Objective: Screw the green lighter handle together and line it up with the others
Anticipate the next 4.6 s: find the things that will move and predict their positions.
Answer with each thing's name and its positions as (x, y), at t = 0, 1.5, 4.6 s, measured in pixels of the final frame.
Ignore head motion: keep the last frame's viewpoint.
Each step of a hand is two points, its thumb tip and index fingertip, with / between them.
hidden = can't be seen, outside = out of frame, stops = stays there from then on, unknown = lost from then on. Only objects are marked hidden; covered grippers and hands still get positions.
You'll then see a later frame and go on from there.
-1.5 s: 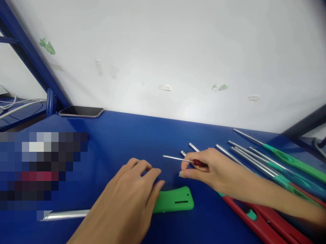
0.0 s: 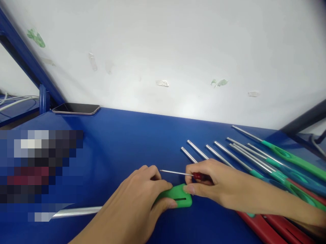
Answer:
small screwdriver with purple and red handle: (195, 176) (224, 178) hidden
right hand: (183, 188)/(195, 197) (209, 174)/(213, 188) unknown

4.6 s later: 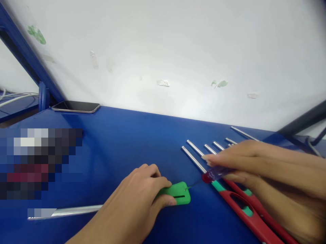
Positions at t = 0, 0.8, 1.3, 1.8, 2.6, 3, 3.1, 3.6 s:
small screwdriver with purple and red handle: hidden (211, 179) (207, 178) (208, 184) (215, 185) (206, 181) (205, 183) (202, 165)
left hand: (171, 194)/(172, 202) (168, 193)/(171, 200) (169, 195)/(173, 198) (170, 192)/(170, 199) (168, 193)/(182, 202) (172, 195)/(182, 202) (165, 202)/(180, 205) (178, 200)/(184, 198)

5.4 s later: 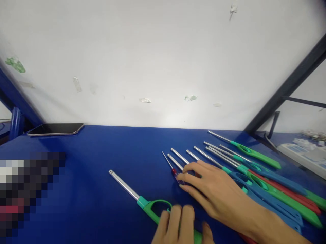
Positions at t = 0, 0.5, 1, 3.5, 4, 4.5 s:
green long-neck lighter: hidden (149, 200) (150, 204) (174, 197) stops
blue long-neck lighter: (257, 169) (257, 169) (257, 169) (245, 163) (205, 154) (205, 154)
green long-neck lighter: (246, 150) (246, 150) (246, 150) (246, 150) (254, 149) (236, 151)
right hand: (186, 184)/(177, 183) (199, 224)/(192, 200) (199, 230)/(192, 219) (246, 162)/(240, 158) (247, 146)/(238, 144) (254, 157)/(242, 145)

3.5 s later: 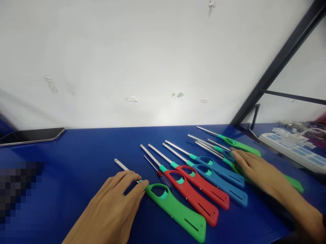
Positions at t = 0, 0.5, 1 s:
blue long-neck lighter: (229, 155) (194, 150) (194, 150)
green long-neck lighter: (233, 144) (234, 142) (220, 145)
left hand: (127, 196)/(148, 186) (129, 197)/(147, 188) (135, 199)/(143, 172)
right hand: (230, 154)/(225, 150) (230, 140)/(223, 138) (236, 149)/(227, 138)

